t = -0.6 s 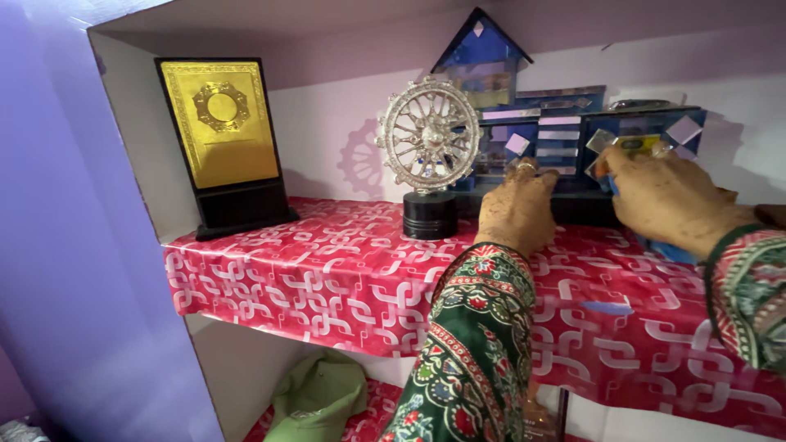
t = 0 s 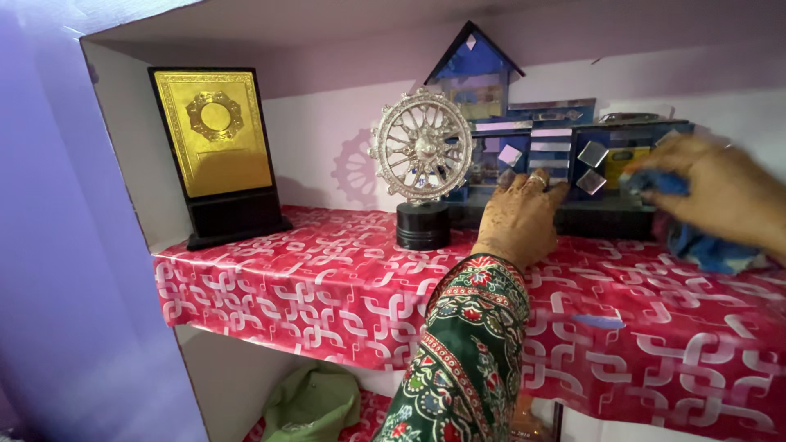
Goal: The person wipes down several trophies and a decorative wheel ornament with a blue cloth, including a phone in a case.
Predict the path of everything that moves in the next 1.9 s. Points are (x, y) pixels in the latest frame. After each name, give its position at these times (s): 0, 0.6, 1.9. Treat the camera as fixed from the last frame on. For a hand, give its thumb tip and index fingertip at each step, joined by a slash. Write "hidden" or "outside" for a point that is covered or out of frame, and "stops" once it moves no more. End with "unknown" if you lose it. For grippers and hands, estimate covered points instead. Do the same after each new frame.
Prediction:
blue cloth: (700, 236) (714, 232) (712, 175)
right hand: (656, 198)/(643, 167) (679, 200)/(659, 172) (685, 162)/(680, 118)

